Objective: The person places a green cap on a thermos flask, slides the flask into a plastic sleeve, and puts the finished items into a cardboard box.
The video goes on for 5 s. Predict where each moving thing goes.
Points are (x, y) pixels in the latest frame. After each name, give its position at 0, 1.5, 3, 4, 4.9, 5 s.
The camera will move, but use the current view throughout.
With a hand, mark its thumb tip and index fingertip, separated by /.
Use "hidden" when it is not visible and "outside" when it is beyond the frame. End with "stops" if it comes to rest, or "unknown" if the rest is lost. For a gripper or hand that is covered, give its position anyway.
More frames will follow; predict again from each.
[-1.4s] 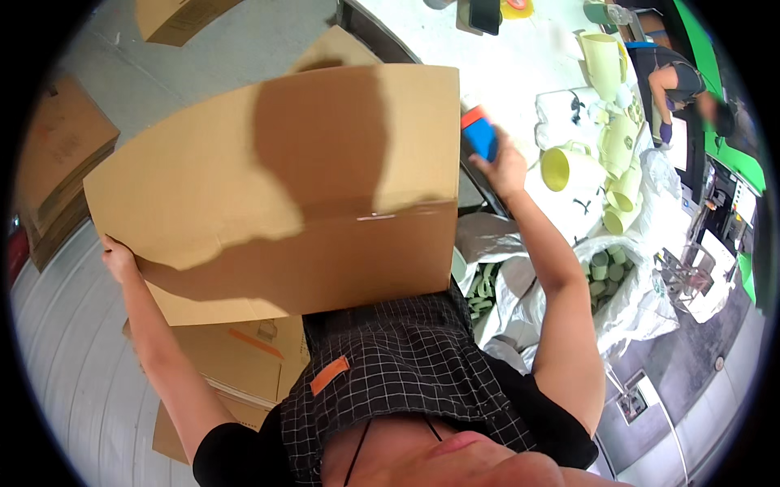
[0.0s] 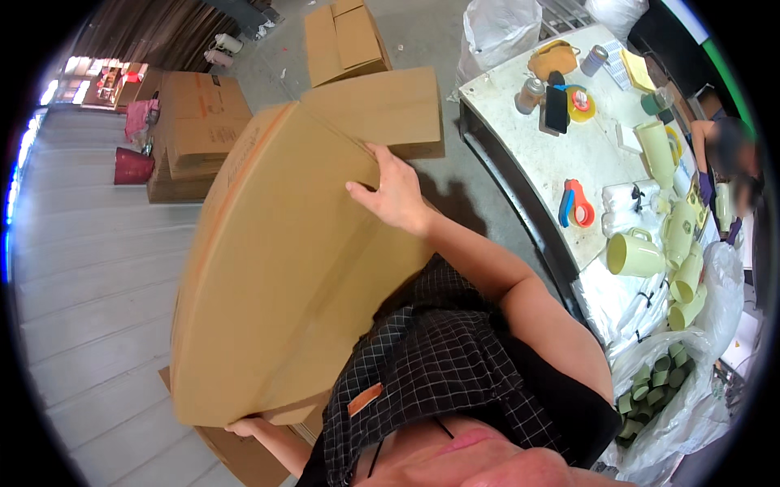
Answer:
large cardboard box: (292, 262) (409, 205) (505, 271) stops
pale green thermos flask: (635, 253) (635, 253) (555, 379) (593, 324) (561, 327) (565, 340)
green cup-shaped cap: hidden hidden hidden (585, 366) (526, 345) (529, 353)
left hand: (224, 421)/(229, 406) (450, 248)/(450, 227) (560, 373)/(569, 372) (595, 294)/(600, 287) (578, 361)/(593, 327) (556, 377)/(585, 342)
right hand: (351, 182)/(367, 144) (557, 348)/(564, 346) (591, 357)/(591, 351) (592, 364)/(595, 355) (473, 375)/(472, 378) (476, 384)/(472, 393)

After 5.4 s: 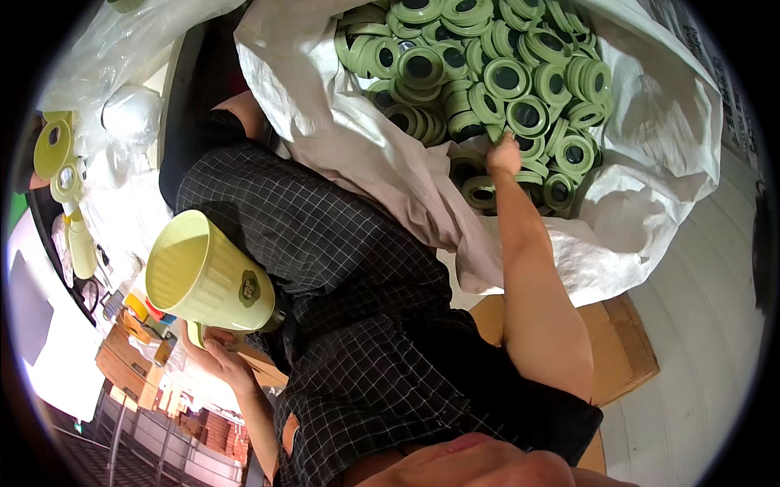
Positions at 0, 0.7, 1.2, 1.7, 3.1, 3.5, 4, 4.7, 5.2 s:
pale green thermos flask: (210, 275) (219, 290) (202, 342) (214, 324) (184, 322) (188, 326) (242, 359) (389, 290) hidden
pale green thermos flask: hidden hidden hidden hidden (116, 263) (116, 263) (116, 263) (120, 271) (212, 323)
green cup-shaped cap: (273, 319) (253, 341) (241, 353) (230, 364) (206, 360) (254, 366) (294, 369) (412, 297) hidden
green ring-shaped flask base: (500, 134) (258, 186) (174, 318) (170, 285) (155, 291) (165, 309) (217, 361) hidden hidden
clear plastic sleeve: hidden hidden hidden hidden (147, 230) (201, 269) (243, 345) (395, 276) hidden
left hand: (202, 338)/(185, 316) (210, 324)/(204, 297) (234, 322)/(214, 303) (265, 319)/(226, 298) (132, 287)/(133, 281) (224, 330)/(180, 328) (273, 356)/(256, 356) (365, 261)/(353, 264) (184, 314)/(156, 298)
right hand: (492, 146)/(505, 135) (277, 197)/(269, 166) (220, 337)/(186, 295) (179, 286)/(175, 248) (160, 154)/(152, 148) (239, 240)/(237, 207) (272, 359)/(253, 354) (148, 295)/(139, 283) (160, 300)/(154, 295)

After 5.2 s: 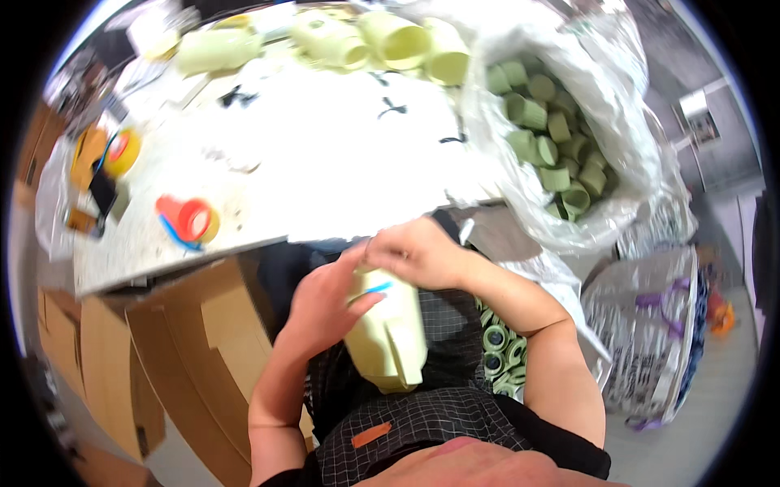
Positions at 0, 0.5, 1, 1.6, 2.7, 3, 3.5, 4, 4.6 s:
pale green thermos flask: (384, 326) (342, 244) (370, 270) (407, 281) (421, 302) (424, 327) (421, 325) stops
green cup-shaped cap: hidden (510, 153) (420, 290) (373, 338) (380, 360) (375, 372) (358, 371) (361, 368) (364, 363)
green ring-shaped flask base: hidden hidden hidden hidden (498, 247) (465, 287) (461, 279) (462, 282) (465, 288)
left hand: (380, 293)/(370, 249) (257, 254)/(267, 241) (240, 259)/(251, 240) (400, 227)/(390, 218) (403, 308)/(391, 284) (406, 325)/(399, 301) (428, 357)/(415, 324) (405, 335)/(393, 304) (358, 204)/(358, 213)
right hand: (378, 257)/(375, 245) (517, 153)/(536, 145) (485, 297)/(474, 258) (422, 265)/(428, 258) (508, 261)/(505, 243) (482, 330)/(470, 286) (478, 297)/(461, 274) (493, 290)/(460, 265) (445, 264)/(429, 258)

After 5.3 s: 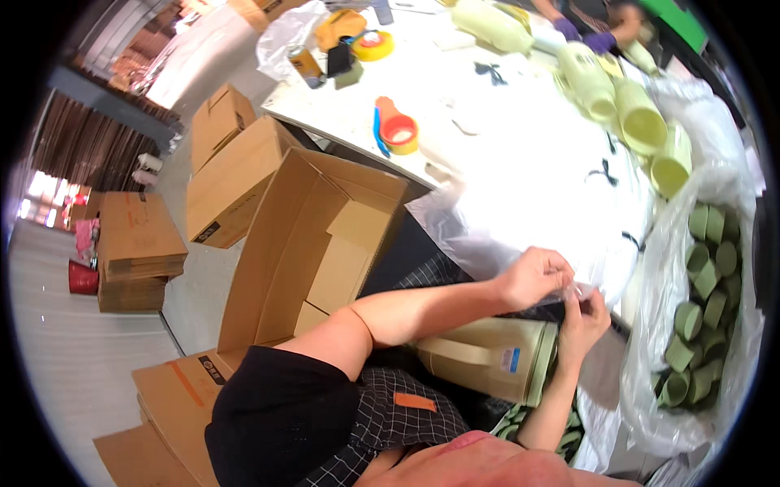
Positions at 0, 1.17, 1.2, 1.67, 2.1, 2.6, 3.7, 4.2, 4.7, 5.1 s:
pale green thermos flask: (481, 357) (473, 321) (470, 311) (336, 279) (320, 346) (310, 322) hidden hidden hidden hidden
pale green thermos flask: (587, 79) (587, 79) (587, 79) (587, 79) (587, 79) (587, 79) (515, 277) (484, 322) (472, 322) (507, 297)
green cup-shaped cap: hidden hidden hidden (312, 320) (312, 364) (291, 337) hidden hidden hidden hidden
green cup-shaped cap: hidden hidden hidden hidden hidden hidden hidden hidden (681, 347) (593, 354)
green ring-shaped flask base: (542, 363) (525, 312) (523, 302) (354, 249) hidden hidden hidden hidden hidden hidden
clear plastic sleeve: (500, 243) (503, 319) (500, 311) (342, 272) (323, 342) (314, 318) hidden hidden hidden hidden
left hand: (568, 279)/(570, 281) (422, 323)/(438, 303) (410, 318)/(425, 299) (317, 289)/(321, 269) (343, 352)/(344, 354) (371, 190)/(368, 173) (499, 338)/(521, 358) (457, 289)/(462, 282) (451, 285)/(451, 283) (465, 257)/(471, 259)
right hand: (569, 289)/(571, 291) (468, 362)/(491, 348) (453, 357)/(480, 344) (393, 349)/(392, 321) (412, 355)/(412, 340) (444, 344)/(448, 327) (575, 287)/(536, 260) (594, 333)/(612, 305) (676, 342)/(699, 344) (585, 377)/(621, 332)

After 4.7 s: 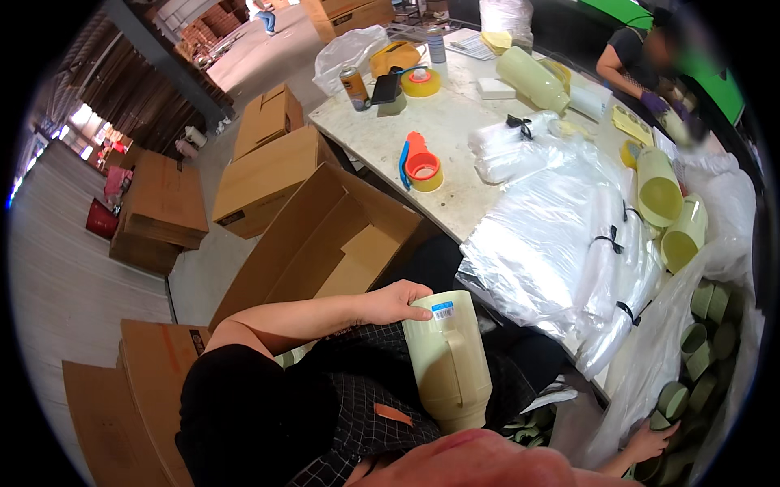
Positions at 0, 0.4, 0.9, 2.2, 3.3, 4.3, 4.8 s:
pale green thermos flask: (447, 359) (485, 343) (474, 328) (443, 295) (464, 352) (456, 344) (439, 327)
green cup-shaped cap: (659, 425) (557, 413) (512, 406) (387, 356) (398, 378) (403, 400) hidden
white woven sack of green rings: (536, 420) (536, 420) (536, 420) (435, 473) outside outside outside
left hand: (432, 317)/(433, 316) (451, 294)/(458, 298) (436, 285)/(431, 287) (452, 289)/(462, 276) (451, 315)/(458, 315) (452, 331)/(458, 324) (451, 320)/(457, 296)
right hand: (655, 419)/(678, 424) (543, 434)/(593, 397) (511, 419)/(552, 394) (373, 441)/(378, 442) (508, 450)/(501, 458) (520, 460)/(527, 465) (542, 445)/(550, 452)

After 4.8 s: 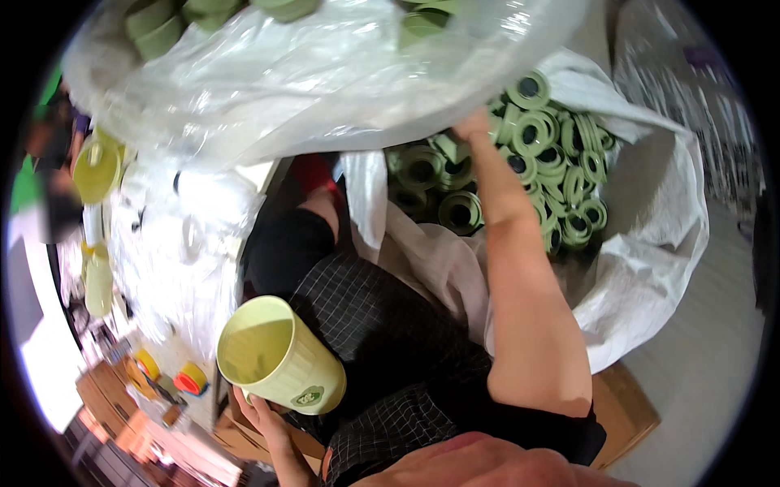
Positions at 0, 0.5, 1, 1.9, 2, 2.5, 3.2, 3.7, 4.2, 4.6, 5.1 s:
pale green thermos flask: (280, 356) (273, 350) (287, 351) (294, 372) (286, 389) (288, 375) (304, 354) (285, 378) (299, 364) stops
green cup-shaped cap: hidden hidden hidden (327, 397) (316, 408) hidden hidden hidden (309, 393) stops
green ring-shaped flask base: hidden hidden (455, 137) (228, 393) (243, 405) (243, 374) (259, 368) (248, 395) (265, 365) (259, 359) (259, 359)
clear plastic sleeve: hidden hidden hidden hidden hidden hidden hidden (190, 341) (210, 284) (216, 298) (214, 281)
left hand: (248, 389)/(237, 374) (244, 385)/(238, 369) (260, 388)/(258, 374) (273, 411)/(268, 392) (271, 410)/(265, 387) (299, 409)/(276, 394) (300, 395)/(281, 385) (281, 424)/(261, 416) (223, 288)/(216, 280) (217, 292)/(220, 290) (210, 275)/(213, 271)
right hand: (442, 121)/(454, 102) (451, 120)/(462, 101) (441, 153)/(455, 142) (260, 402)/(227, 376) (279, 420)/(243, 392) (256, 386)/(249, 355) (174, 387)/(172, 335) (227, 370)/(222, 317) (241, 341)/(241, 326) (229, 298)/(218, 277) (238, 278)/(226, 264)

